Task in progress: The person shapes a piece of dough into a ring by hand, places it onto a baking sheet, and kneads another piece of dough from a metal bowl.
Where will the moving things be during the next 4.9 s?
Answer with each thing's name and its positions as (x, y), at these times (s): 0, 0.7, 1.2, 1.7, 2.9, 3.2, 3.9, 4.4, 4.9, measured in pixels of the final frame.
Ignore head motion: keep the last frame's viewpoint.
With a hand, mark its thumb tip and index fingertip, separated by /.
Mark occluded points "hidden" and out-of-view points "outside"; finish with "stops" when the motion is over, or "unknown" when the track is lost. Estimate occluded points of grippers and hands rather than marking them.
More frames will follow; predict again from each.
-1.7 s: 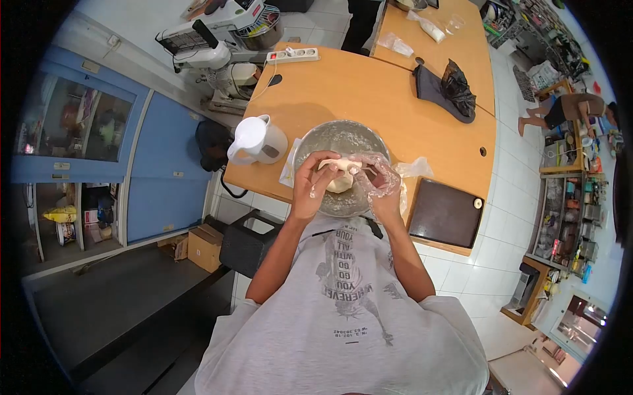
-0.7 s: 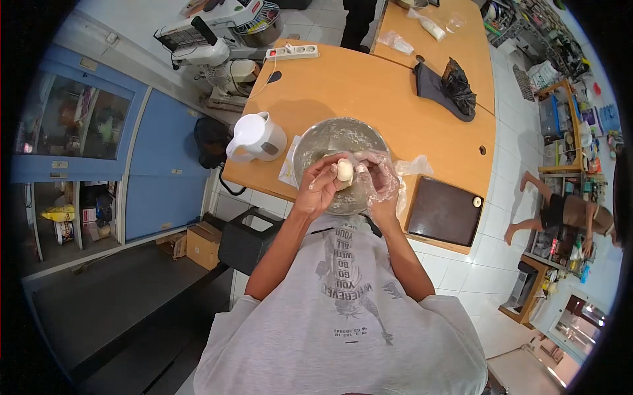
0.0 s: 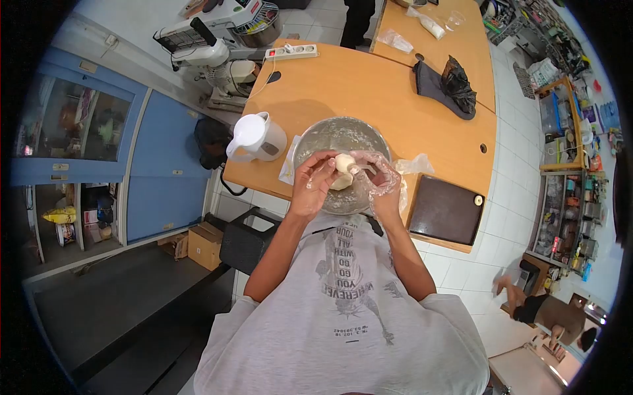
left hand: (331, 159)/(335, 151) (341, 169)/(347, 153) (332, 159)/(338, 153) (332, 162)/(337, 155) (333, 160)/(335, 152) (340, 161)/(341, 141) (348, 167)/(344, 143) (337, 162)/(338, 149) (340, 168)/(340, 152)
right hand: (353, 169)/(353, 153) (363, 159)/(367, 148) (353, 170)/(353, 154) (358, 164)/(357, 154) (351, 170)/(358, 151) stops

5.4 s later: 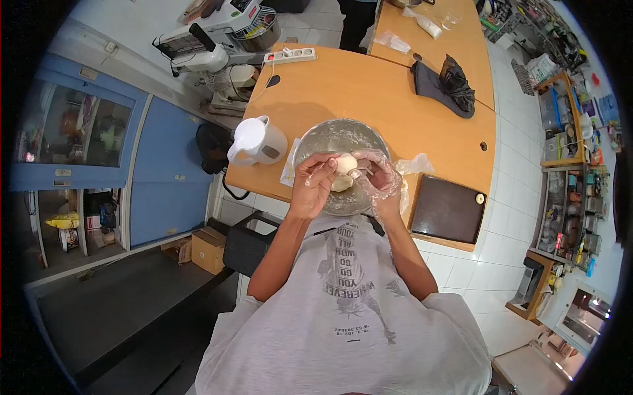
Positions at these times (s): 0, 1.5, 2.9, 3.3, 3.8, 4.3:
small dough ball: (345, 164) (339, 160) (349, 165) (353, 159) (351, 164) (331, 176)
left hand: (331, 163)/(334, 151) (325, 156)/(332, 152) (341, 166)/(342, 151) (340, 165)/(340, 151) (339, 165)/(342, 153) (308, 139)/(341, 128)
right hand: (351, 172)/(357, 152) (339, 176)/(345, 143) (353, 165)/(350, 151) (355, 169)/(361, 146) (350, 176)/(356, 150) (333, 185)/(335, 162)

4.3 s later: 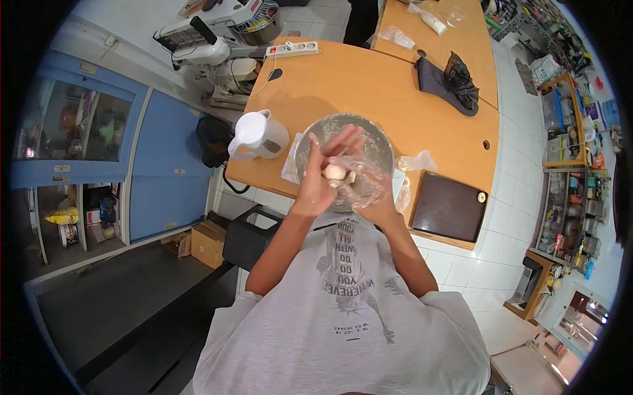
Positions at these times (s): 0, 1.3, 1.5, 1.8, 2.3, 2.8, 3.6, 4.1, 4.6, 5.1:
left hand: (311, 134)/(345, 123) (334, 149)/(357, 133) (321, 148)/(350, 139) (306, 149)/(339, 141) (265, 119)/(304, 102) (295, 134)/(327, 134) (316, 128)/(353, 119) (335, 154)/(361, 147) (365, 182)/(393, 172) (339, 160)/(371, 146)
right hand: (336, 182)/(338, 158) (338, 180)/(340, 147) (332, 171)/(327, 146) (319, 166)/(312, 144) (266, 146)/(259, 125) (277, 146)/(279, 119) (308, 154)/(310, 133) (328, 168)/(328, 144) (358, 192)/(353, 170) (343, 190)/(341, 165)

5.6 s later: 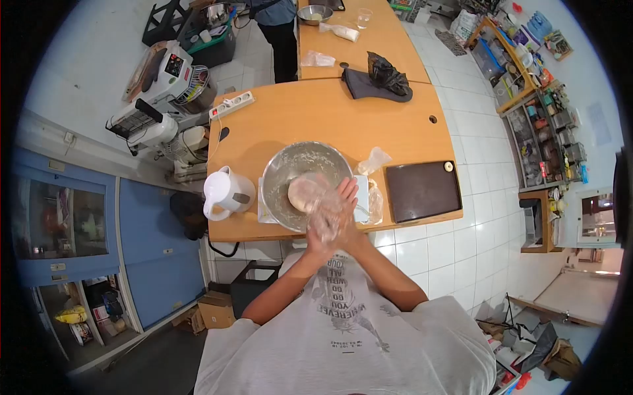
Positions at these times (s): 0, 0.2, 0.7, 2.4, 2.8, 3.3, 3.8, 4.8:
left hand: (315, 196)/(338, 181) (301, 203)/(323, 198) (298, 201)/(323, 190) (278, 195)/(305, 183) (286, 178)/(305, 156) (297, 195)/(317, 177) (307, 192)/(328, 171) (292, 179)/(314, 159)
right hand: (312, 203)/(310, 184) (301, 215)/(289, 199) (309, 213)/(301, 192) (296, 213)/(283, 199) (290, 218)/(276, 199) (304, 207)/(294, 187) (297, 220)/(282, 202) (290, 218)/(279, 197)

